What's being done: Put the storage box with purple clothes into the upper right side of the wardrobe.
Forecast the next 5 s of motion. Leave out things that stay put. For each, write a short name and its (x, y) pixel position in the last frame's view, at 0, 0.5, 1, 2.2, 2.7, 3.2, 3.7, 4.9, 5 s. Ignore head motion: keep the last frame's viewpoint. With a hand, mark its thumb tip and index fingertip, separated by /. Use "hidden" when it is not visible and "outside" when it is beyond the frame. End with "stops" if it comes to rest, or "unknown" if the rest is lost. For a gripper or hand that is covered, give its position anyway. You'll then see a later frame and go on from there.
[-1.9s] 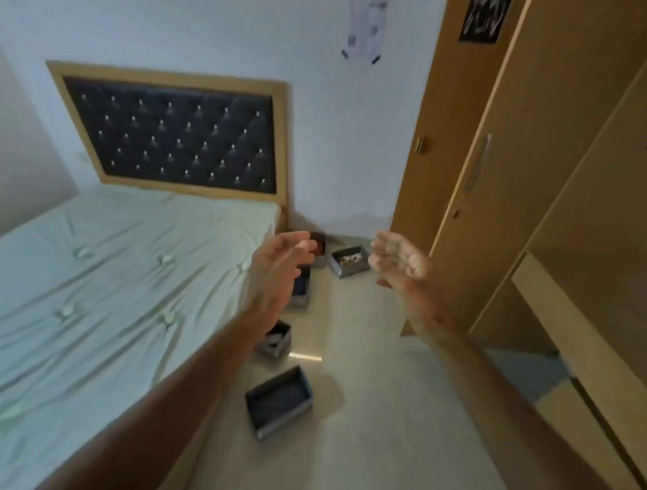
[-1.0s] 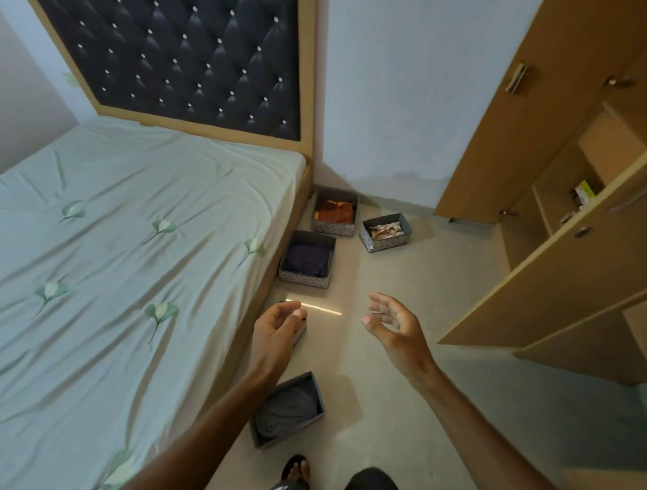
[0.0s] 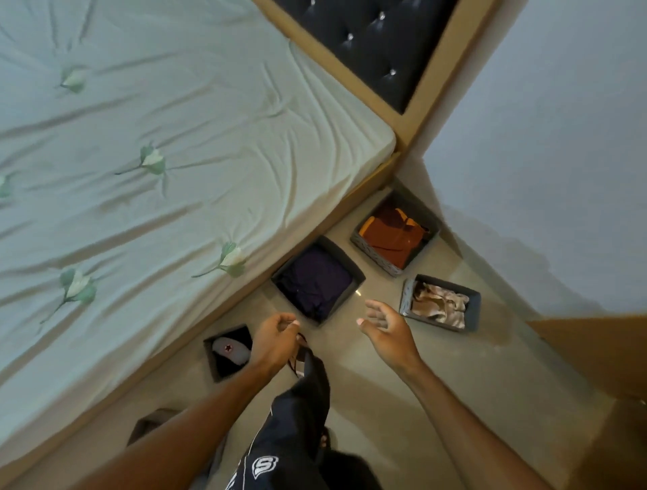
storage box with purple clothes: (317, 280) (317, 280) (324, 284) (338, 292) (418, 284) (562, 298) outside outside hidden
left hand: (295, 323)/(297, 319) (317, 297)/(310, 299) (315, 299)/(305, 300) (318, 309)/(309, 306) (384, 297)/(375, 286) (511, 269)/(515, 250) outside outside outside
right hand: (358, 320)/(364, 302) (341, 277)/(344, 268) (358, 297)/(358, 294) (371, 290)/(368, 286) (474, 301)/(473, 283) outside outside unknown

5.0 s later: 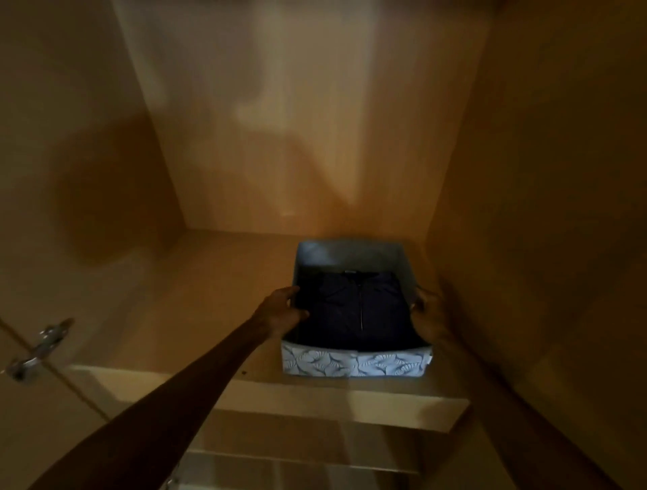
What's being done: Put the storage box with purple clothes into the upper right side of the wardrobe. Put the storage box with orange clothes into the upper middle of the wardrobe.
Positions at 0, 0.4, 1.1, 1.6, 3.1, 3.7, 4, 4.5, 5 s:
storage box with purple clothes: (356, 310) (376, 284) (386, 263) (389, 258) hidden hidden hidden hidden hidden
left hand: (310, 315)/(307, 295) (343, 300)/(330, 271) (366, 327)/(345, 269) (361, 316)/(350, 261) unknown
right hand: (414, 308)/(412, 290) (432, 298)/(434, 281) (392, 312)/(422, 270) (395, 299)/(424, 265) outside unknown

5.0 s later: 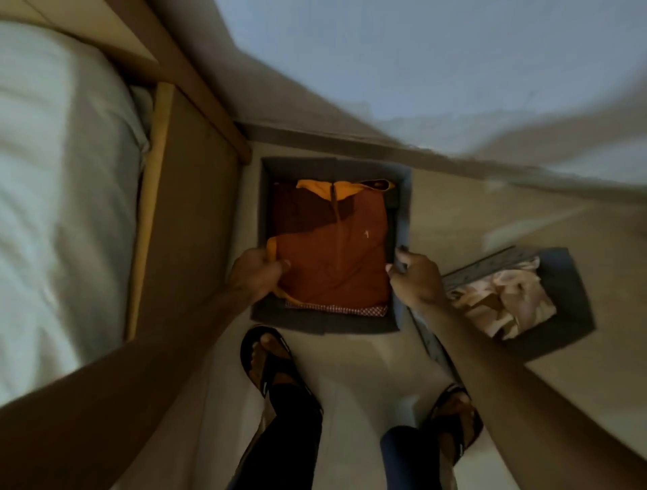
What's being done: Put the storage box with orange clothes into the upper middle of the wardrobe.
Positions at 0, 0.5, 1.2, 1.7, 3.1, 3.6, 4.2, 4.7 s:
storage box with orange clothes: (332, 245) outside hidden hidden hidden hidden hidden hidden
left hand: (288, 263)/(283, 257) outside unknown
right hand: (388, 265)/(401, 248) outside unknown

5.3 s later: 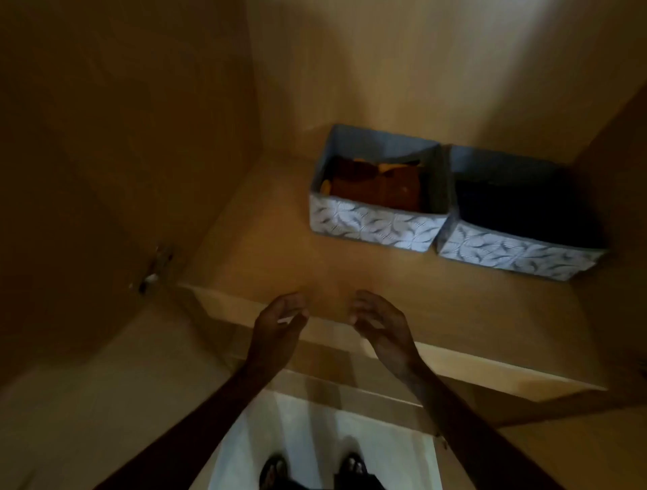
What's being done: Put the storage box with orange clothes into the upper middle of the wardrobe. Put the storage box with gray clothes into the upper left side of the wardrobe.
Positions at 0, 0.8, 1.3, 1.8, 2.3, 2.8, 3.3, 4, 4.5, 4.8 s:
left hand: (308, 314)/(306, 301) outside unknown
right hand: (349, 320)/(356, 296) outside outside unknown

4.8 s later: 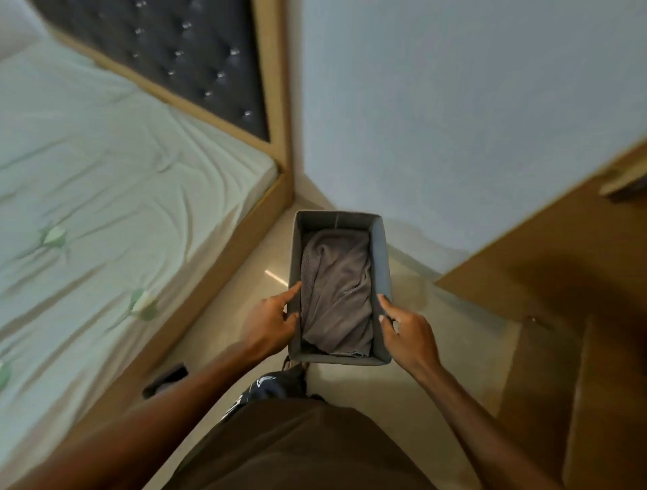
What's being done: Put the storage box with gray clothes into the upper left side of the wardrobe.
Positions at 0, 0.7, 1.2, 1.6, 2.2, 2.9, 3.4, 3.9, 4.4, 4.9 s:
storage box with gray clothes: (339, 288) (607, 321) outside outside outside outside outside outside outside outside
left hand: (298, 312)/(299, 277) (554, 286)/(593, 272) outside outside outside outside outside outside outside outside
right hand: (383, 316)/(382, 293) outside outside outside outside outside outside outside outside outside

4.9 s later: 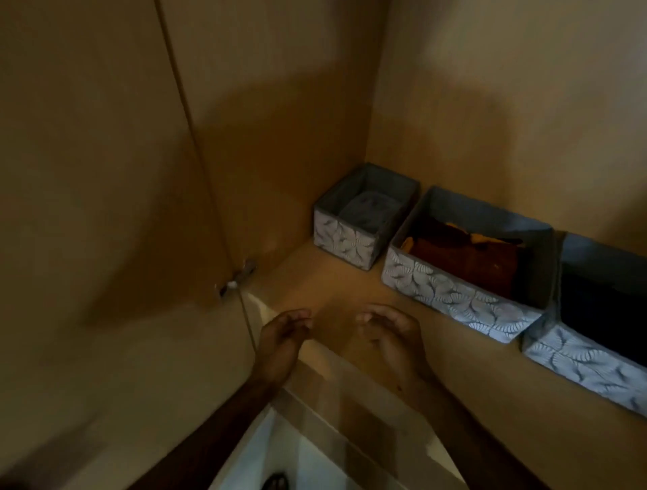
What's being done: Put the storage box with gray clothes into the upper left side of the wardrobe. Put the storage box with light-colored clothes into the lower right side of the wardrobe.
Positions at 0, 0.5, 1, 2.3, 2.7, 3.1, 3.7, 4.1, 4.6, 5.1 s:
storage box with light-colored clothes: hidden outside outside outside outside outside outside outside (448, 471) (597, 467)
left hand: (310, 327)/(312, 316) outside outside outside outside outside outside outside (346, 470)/(352, 431) (498, 405)/(505, 389)
right hand: (365, 320)/(361, 309) (301, 488)/(293, 486) outside outside outside outside outside outside outside/(583, 487) outside

